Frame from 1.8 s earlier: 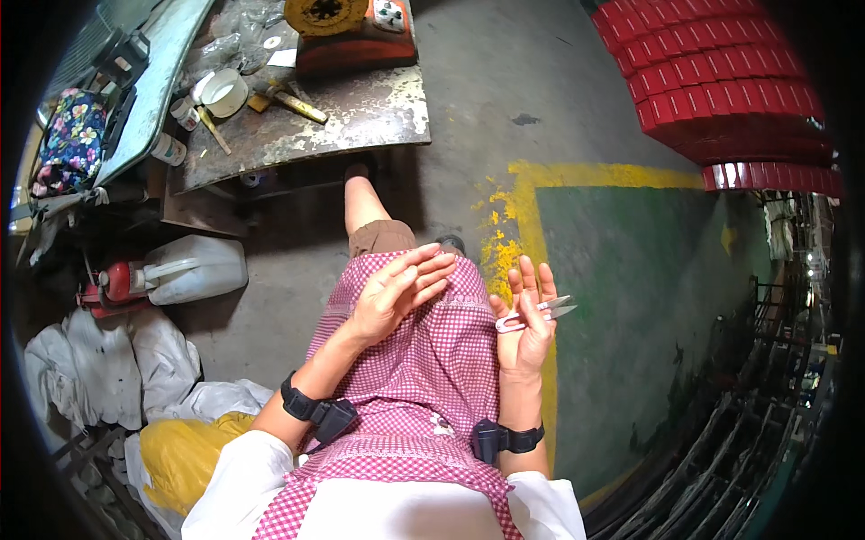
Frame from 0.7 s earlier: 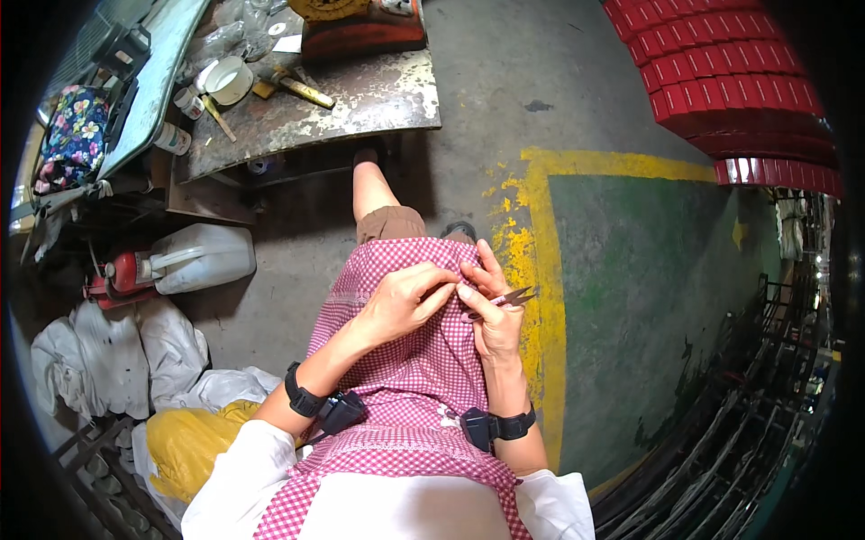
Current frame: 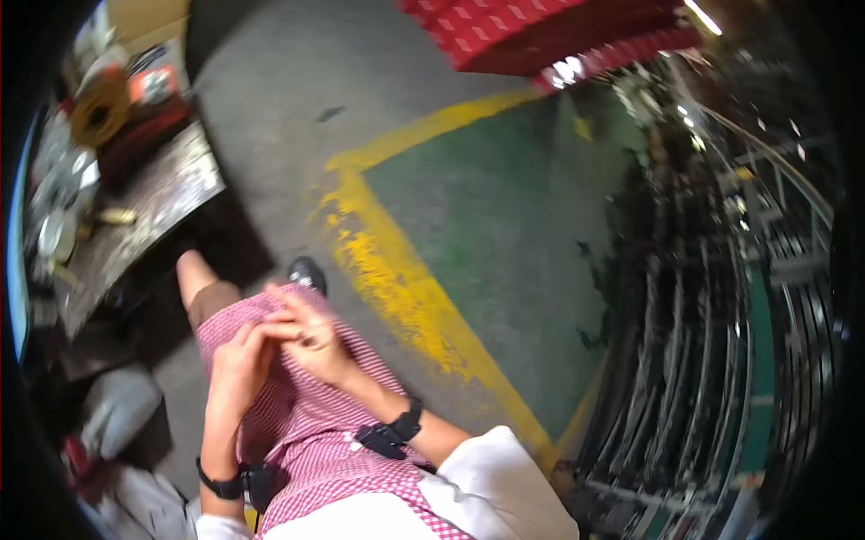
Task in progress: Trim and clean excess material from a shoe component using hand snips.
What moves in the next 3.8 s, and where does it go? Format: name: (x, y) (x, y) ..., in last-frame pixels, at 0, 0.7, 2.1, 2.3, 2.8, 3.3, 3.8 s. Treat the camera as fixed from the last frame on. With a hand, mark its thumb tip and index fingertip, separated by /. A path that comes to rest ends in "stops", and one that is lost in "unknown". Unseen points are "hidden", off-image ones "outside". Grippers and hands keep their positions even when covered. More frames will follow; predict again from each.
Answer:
pink-handled thread snips: (309, 340) (323, 336) (341, 326) (337, 336) (327, 356) (351, 324) (320, 316)
left hand: (275, 339)/(278, 330) (288, 343)/(281, 333) (286, 334)/(282, 324) (285, 335)/(283, 322) (287, 339)/(285, 326) (273, 330)/(266, 324) (249, 327)/(267, 310)
right hand: (291, 337)/(274, 315) (299, 325)/(283, 308) (315, 308)/(305, 286) (312, 314)/(301, 295) (306, 327)/(291, 314) (347, 294)/(335, 270) (319, 289)/(317, 311)

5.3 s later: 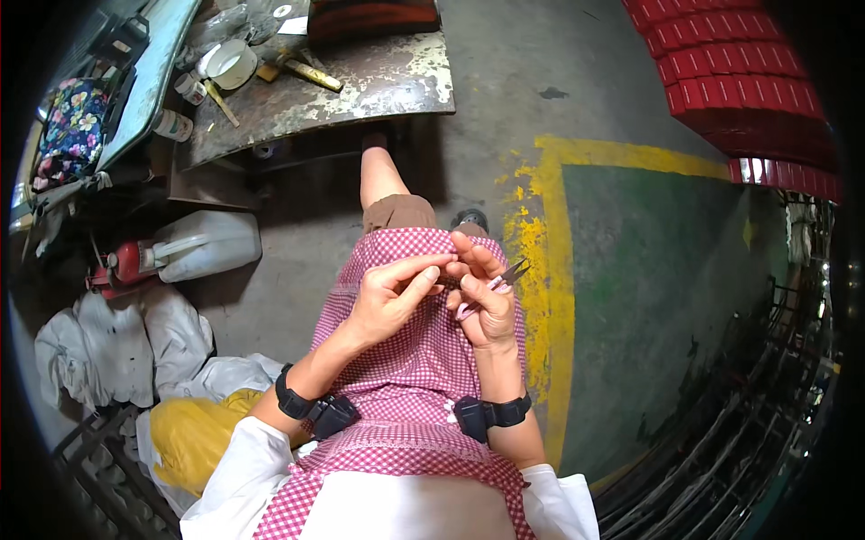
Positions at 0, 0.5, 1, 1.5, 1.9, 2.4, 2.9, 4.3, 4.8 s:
pink-handled thread snips: (495, 286) (493, 286) (492, 285) (501, 291) (509, 296) (508, 309) (505, 311) (508, 294) (504, 294)

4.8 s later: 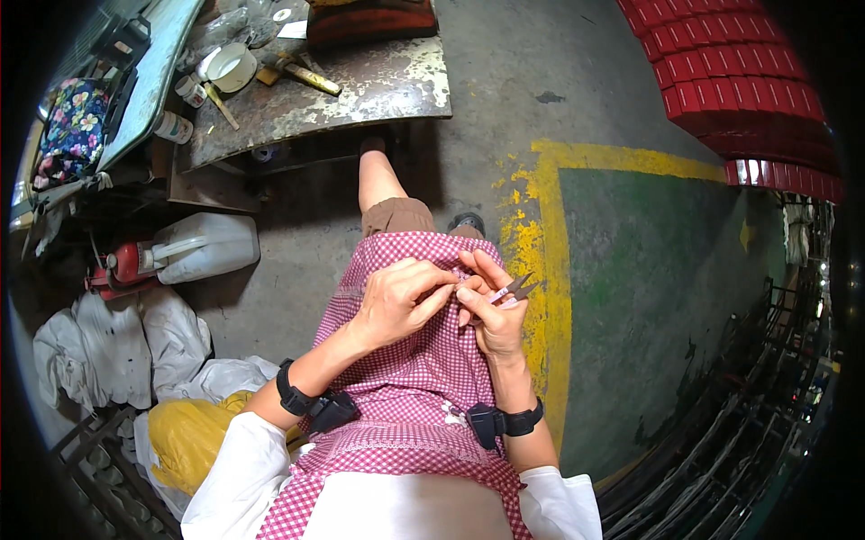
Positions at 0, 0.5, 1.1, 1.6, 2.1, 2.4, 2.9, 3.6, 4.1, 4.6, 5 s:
pink-handled thread snips: (500, 297) (499, 296) (496, 296) (485, 297) (480, 291) (492, 291) (530, 286) (457, 289) (474, 294) (480, 286) (491, 282)
left hand: (447, 288)/(450, 279) (446, 288)/(449, 278) (441, 282)/(443, 273) (424, 272)/(421, 274) (405, 255)/(393, 271) (410, 252)/(398, 270) (430, 217)/(449, 222) (395, 215)/(402, 236) (435, 251)/(431, 213) (440, 247)/(439, 214) (454, 265)/(463, 237)
right hand: (463, 292)/(476, 251) (465, 289)/(477, 251) (454, 284)/(469, 251) (462, 280)/(456, 259) (461, 270)/(452, 254) (478, 275)/(461, 263) (516, 267)/(515, 244) (449, 285)/(454, 269) (475, 295)/(466, 268) (485, 287)/(476, 261) (510, 281)/(490, 266)

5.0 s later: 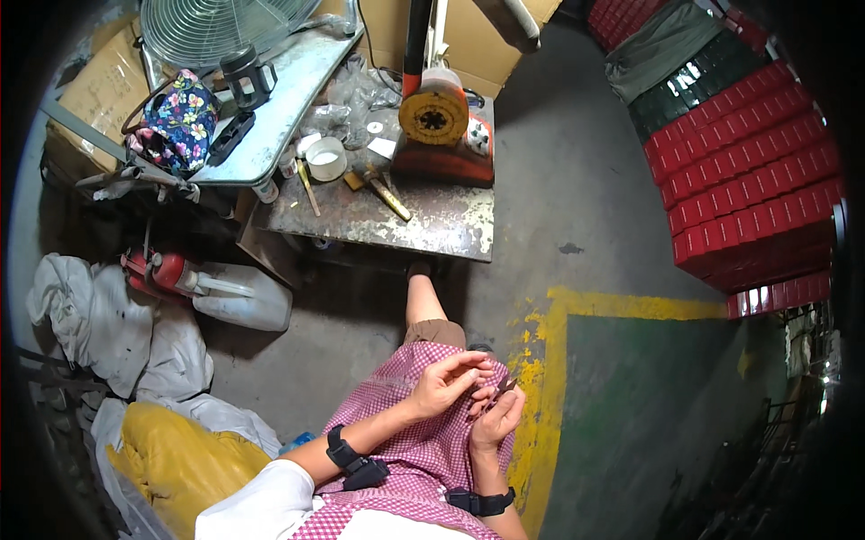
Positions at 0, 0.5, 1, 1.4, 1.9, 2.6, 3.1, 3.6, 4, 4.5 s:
pink-handled thread snips: (499, 393) (488, 392) (481, 393) (479, 387) stops
left hand: (474, 373)/(485, 354) (470, 371)/(467, 336) (464, 369)/(463, 331) (462, 371)/(463, 332) (464, 374)/(464, 335) (466, 377)/(467, 336) stops
right hand: (514, 393)/(499, 381) (501, 392)/(485, 380) (476, 389)/(481, 377) (470, 386)/(484, 374) stops

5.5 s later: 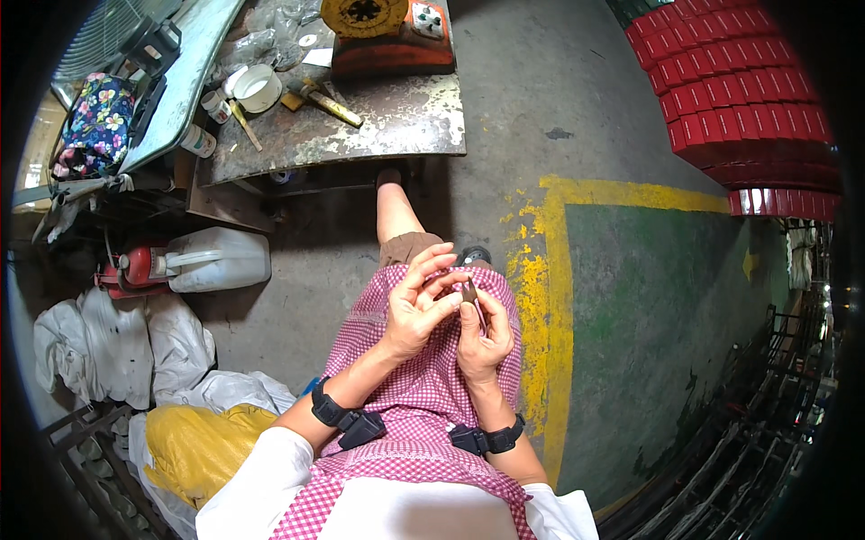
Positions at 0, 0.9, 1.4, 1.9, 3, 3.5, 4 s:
right hand: (464, 303)/(474, 292) (463, 303)/(475, 293) (465, 302)/(475, 292) (464, 303)/(474, 293) (484, 306)/(493, 293) (465, 319)/(481, 303) (465, 315)/(481, 300)

